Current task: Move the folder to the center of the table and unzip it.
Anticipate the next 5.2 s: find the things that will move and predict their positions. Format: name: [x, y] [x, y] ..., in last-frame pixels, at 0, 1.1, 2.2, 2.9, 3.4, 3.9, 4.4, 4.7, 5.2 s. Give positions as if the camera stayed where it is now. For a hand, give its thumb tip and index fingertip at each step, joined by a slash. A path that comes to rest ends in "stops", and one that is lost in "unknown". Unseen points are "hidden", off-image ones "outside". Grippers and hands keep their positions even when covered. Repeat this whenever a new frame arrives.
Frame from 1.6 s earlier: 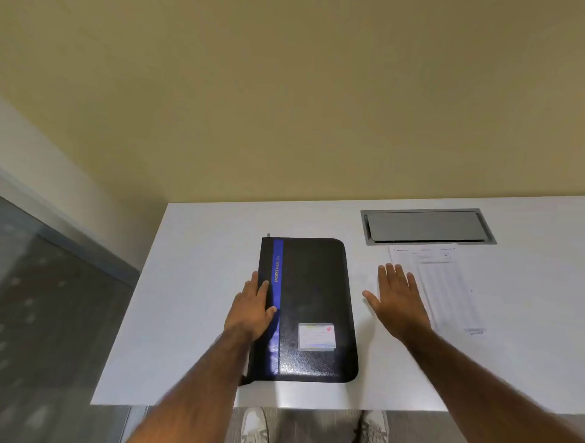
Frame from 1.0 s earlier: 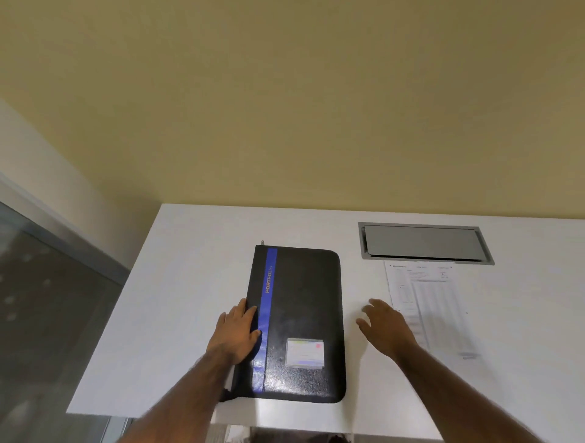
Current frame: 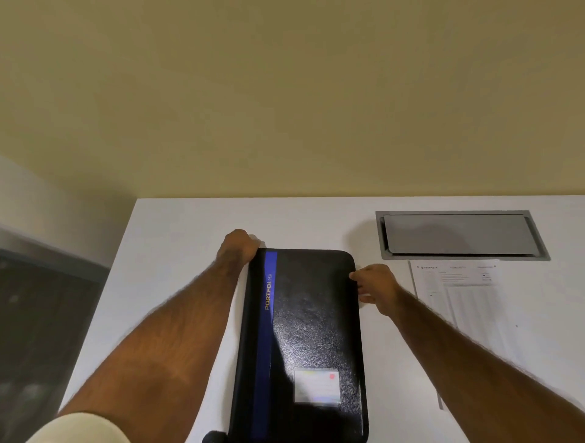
black zippered portfolio folder: [301, 338] [301, 335] [303, 335] [302, 339] [301, 331] [300, 328] [301, 317] [301, 315] [303, 310]
left hand: [259, 242]/[253, 248] [274, 243]/[267, 236] [358, 256]/[353, 253] [335, 251]/[340, 251] [330, 242]/[338, 240] [328, 240]/[336, 238] [330, 231]/[341, 231] [347, 257]/[362, 254] [354, 294]/[356, 280]
right hand: [350, 275]/[354, 276] [354, 275]/[356, 274] [353, 272]/[353, 271] [360, 267]/[353, 262] [355, 266]/[354, 256] [361, 260]/[355, 263] [369, 298]/[365, 295] [371, 308]/[366, 306] [372, 314]/[366, 307]

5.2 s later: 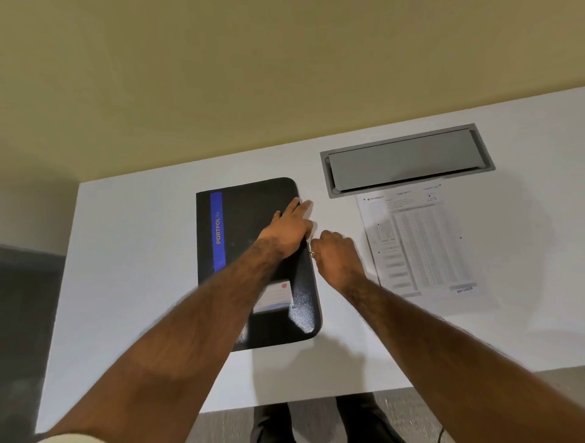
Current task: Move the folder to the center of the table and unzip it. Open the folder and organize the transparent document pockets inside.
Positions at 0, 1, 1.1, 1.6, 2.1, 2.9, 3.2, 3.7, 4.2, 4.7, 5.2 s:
black zippered portfolio folder: [257, 260] [254, 263] [254, 264] [257, 262] [258, 263] [253, 266] [253, 266] [255, 264] [257, 267] [249, 270] [178, 311]
left hand: [301, 236]/[305, 223] [249, 336]/[213, 293] [250, 350]/[208, 299] [242, 355]/[205, 304] [244, 355]/[205, 309] [309, 348]/[299, 357] [300, 346]/[298, 357] [259, 353]/[261, 364] [205, 367]/[195, 373] [178, 372]/[166, 374] [78, 288]/[131, 276]
right hand: [319, 251]/[314, 245] [317, 314]/[325, 316] [319, 312]/[324, 315] [327, 330]/[325, 332] [294, 362]/[296, 356] [312, 310]/[311, 314] [314, 314]/[313, 314] [313, 313]/[313, 313] [315, 314]/[314, 323] [304, 315]/[302, 325] [134, 343]/[151, 340]

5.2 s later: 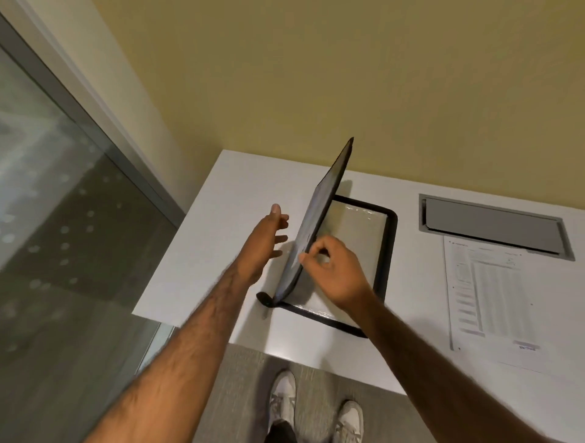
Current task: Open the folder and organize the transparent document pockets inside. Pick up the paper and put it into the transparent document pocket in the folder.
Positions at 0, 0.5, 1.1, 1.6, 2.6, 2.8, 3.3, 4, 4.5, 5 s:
black zippered portfolio folder: [320, 251] [292, 241] [290, 250] [286, 260] stops
left hand: [276, 205]/[290, 216] [260, 205]/[267, 205] [209, 233]/[208, 224] [233, 254]/[217, 233] [255, 277]/[244, 255] [281, 271]/[268, 247] [441, 301]/[428, 264] [466, 319]/[470, 275] [466, 323]/[468, 277] [467, 326]/[466, 279]
right hand: [302, 254]/[310, 258] [286, 248]/[288, 247] [354, 296]/[361, 289] [352, 302]/[366, 282] [347, 311]/[362, 285] [364, 307]/[377, 282] [493, 309]/[504, 288] [511, 279]/[520, 253] [511, 272]/[520, 250] [501, 264]/[511, 251]

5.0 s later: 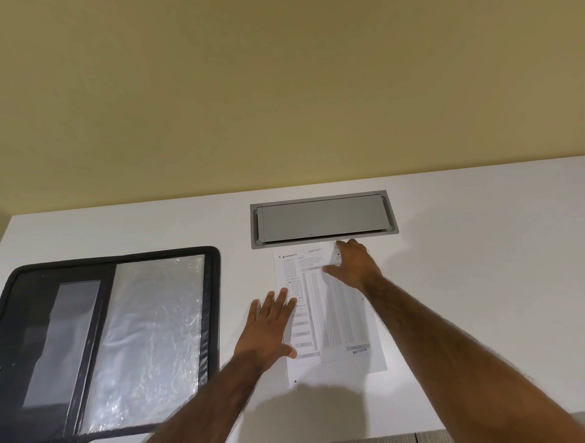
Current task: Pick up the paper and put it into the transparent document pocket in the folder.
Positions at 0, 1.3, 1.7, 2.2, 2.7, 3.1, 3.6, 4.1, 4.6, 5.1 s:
printed paper sheets: [328, 309] [333, 263] [332, 277] [335, 284] [336, 284] [335, 281] [309, 273] [158, 252] [133, 203] [140, 208]
left hand: [298, 348]/[292, 295] [300, 261]/[303, 247] [301, 267]/[305, 255] [307, 277]/[308, 267] [307, 275]/[309, 268] [308, 276]/[306, 263] [275, 260]/[271, 246] [95, 233]/[110, 231] [134, 284]/[134, 259] [138, 298]/[134, 271]
right hand: [322, 266]/[335, 245] [368, 269]/[366, 251] [368, 271]/[367, 252] [371, 282]/[368, 265] [381, 286]/[371, 263] [378, 288]/[368, 263] [347, 283]/[339, 264] [202, 253]/[201, 250] [174, 203]/[173, 203] [178, 209]/[178, 209]

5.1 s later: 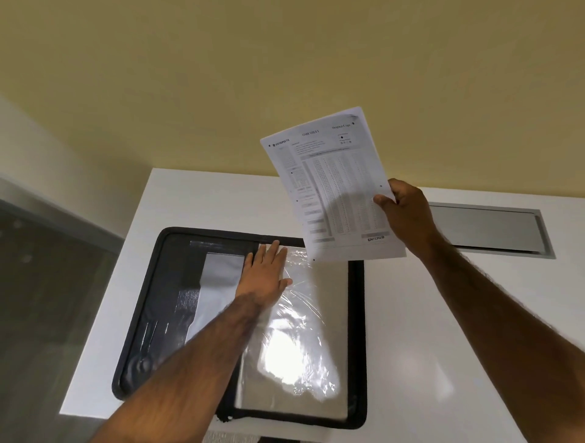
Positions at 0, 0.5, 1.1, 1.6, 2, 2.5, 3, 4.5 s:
printed paper sheets: [335, 189] [323, 172] [285, 185] [272, 190] [279, 198] [286, 205] [292, 212] [303, 220]
left hand: [289, 274]/[283, 246] [283, 253]/[283, 256] [290, 262]/[293, 265] [301, 255]/[305, 256] [322, 256]/[322, 255] [337, 251]/[336, 253] [334, 251]/[335, 254] [336, 256]/[337, 251]
right hand: [378, 197]/[374, 196] [368, 179]/[361, 175] [324, 182]/[322, 184] [306, 196]/[301, 193] [311, 200]/[307, 195] [318, 203]/[313, 199] [324, 208]/[318, 203] [328, 244]/[332, 239]

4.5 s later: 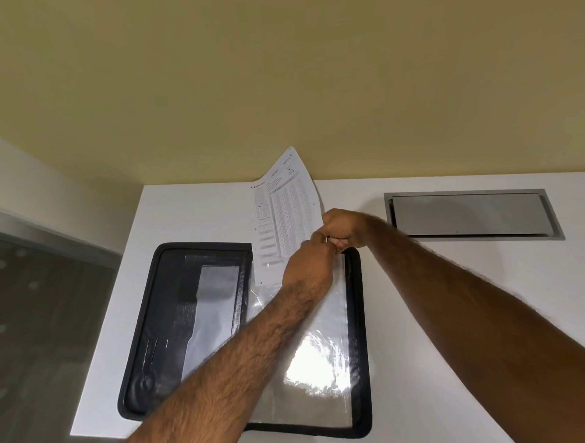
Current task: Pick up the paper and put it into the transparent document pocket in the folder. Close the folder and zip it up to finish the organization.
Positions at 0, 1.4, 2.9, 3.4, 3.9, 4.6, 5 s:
printed paper sheets: [290, 224] [293, 240] [301, 299] [298, 313] [300, 337] [304, 334] [304, 334]
left hand: [326, 258]/[327, 253] [324, 246]/[330, 252] [300, 253]/[313, 255] [303, 244]/[311, 249] [304, 243]/[311, 250] [291, 332]/[261, 310] [261, 344]/[231, 320]
right hand: [317, 246]/[321, 240] [332, 252]/[333, 253] [336, 251]/[327, 243] [322, 247]/[318, 247] [333, 263]/[321, 264] [332, 312]/[339, 282] [319, 346]/[322, 313]

